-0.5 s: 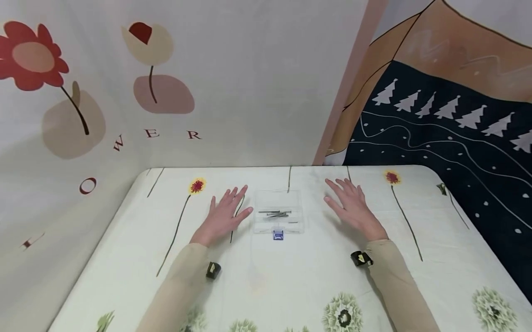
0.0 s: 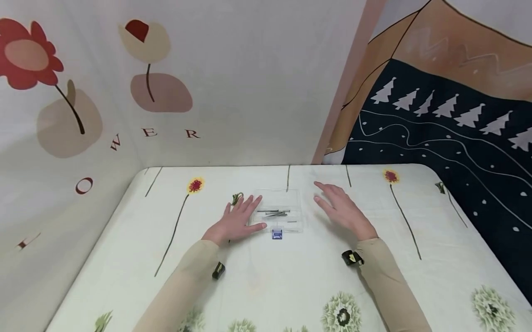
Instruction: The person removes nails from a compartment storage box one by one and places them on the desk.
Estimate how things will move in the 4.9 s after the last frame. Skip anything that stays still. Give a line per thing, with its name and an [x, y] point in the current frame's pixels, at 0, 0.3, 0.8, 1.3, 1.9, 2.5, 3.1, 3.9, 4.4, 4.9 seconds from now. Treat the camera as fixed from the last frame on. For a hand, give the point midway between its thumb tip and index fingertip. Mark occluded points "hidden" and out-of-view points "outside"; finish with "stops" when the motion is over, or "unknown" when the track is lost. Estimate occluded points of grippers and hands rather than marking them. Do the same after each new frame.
dark metal nail: hidden hidden hidden hidden hidden [281, 214] [280, 214] [291, 210] [303, 209] [315, 206]
right hand: [308, 190] [293, 194] [275, 213] [274, 220] [276, 221] [277, 219] [278, 216] [292, 208] [303, 206] [316, 204]

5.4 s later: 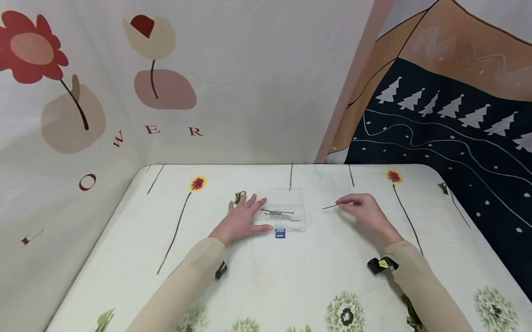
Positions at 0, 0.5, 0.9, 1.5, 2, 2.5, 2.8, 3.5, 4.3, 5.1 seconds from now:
dark metal nail: [331, 207] [342, 205] [344, 205] stops
right hand: [331, 204] [342, 204] [345, 202] [346, 197] [328, 202] [314, 205] [305, 206] [291, 203] [272, 212] [272, 218]

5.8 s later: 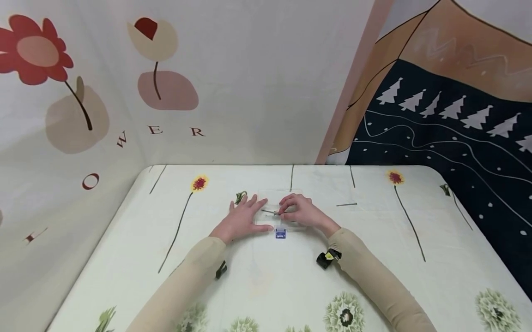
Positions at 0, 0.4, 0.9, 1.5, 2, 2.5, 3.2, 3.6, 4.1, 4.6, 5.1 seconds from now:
dark metal nail: [283, 213] [285, 212] [285, 207] [302, 204] [317, 202] [331, 200] [342, 203] [345, 205] stops
right hand: [272, 216] [274, 214] [274, 209] [292, 205] [308, 202] [322, 201] [334, 204] [337, 204] [337, 203] [337, 198] [319, 201]

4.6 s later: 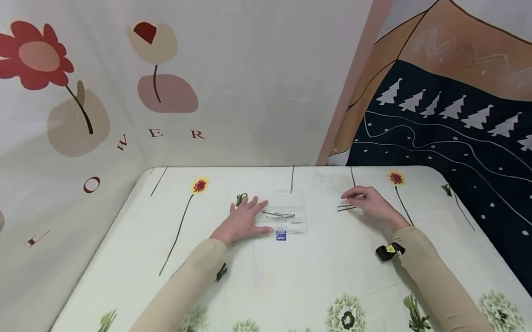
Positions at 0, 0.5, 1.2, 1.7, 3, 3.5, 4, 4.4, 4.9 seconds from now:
dark metal nail: hidden hidden hidden hidden [284, 215] [288, 212] [296, 206] [299, 206] [307, 206]
right hand: [338, 199] [320, 202] [295, 203] [282, 208] [280, 220] [280, 216] [286, 206] [291, 206] [298, 207]

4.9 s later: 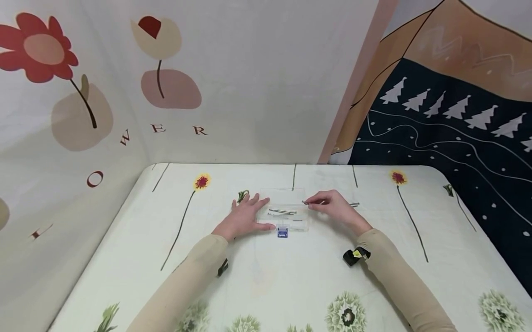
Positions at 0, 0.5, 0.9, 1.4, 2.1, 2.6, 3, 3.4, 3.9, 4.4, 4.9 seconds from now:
dark metal nail: [308, 204] [320, 204] [326, 204] [339, 203] [353, 205] [354, 209] stops
right hand: [300, 205] [310, 207] [318, 207] [330, 205] [343, 207] [345, 209] [345, 204] [338, 203] [316, 204] [298, 203] [285, 203]

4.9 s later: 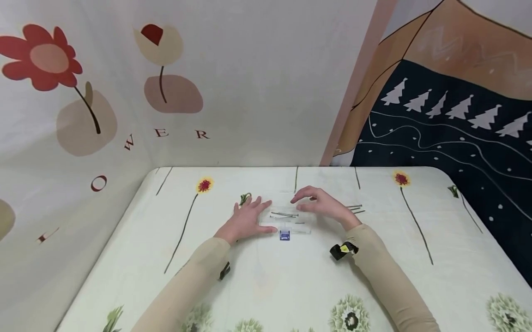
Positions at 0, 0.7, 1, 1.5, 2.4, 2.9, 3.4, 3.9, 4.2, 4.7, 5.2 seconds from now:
dark metal nail: hidden [287, 214] [286, 214] [287, 214] [295, 208] [298, 210] [307, 210] [316, 211] [326, 210] [348, 206] [362, 206]
right hand: [287, 206] [278, 219] [279, 220] [280, 219] [284, 211] [290, 211] [299, 211] [308, 212] [319, 211] [341, 207] [352, 207]

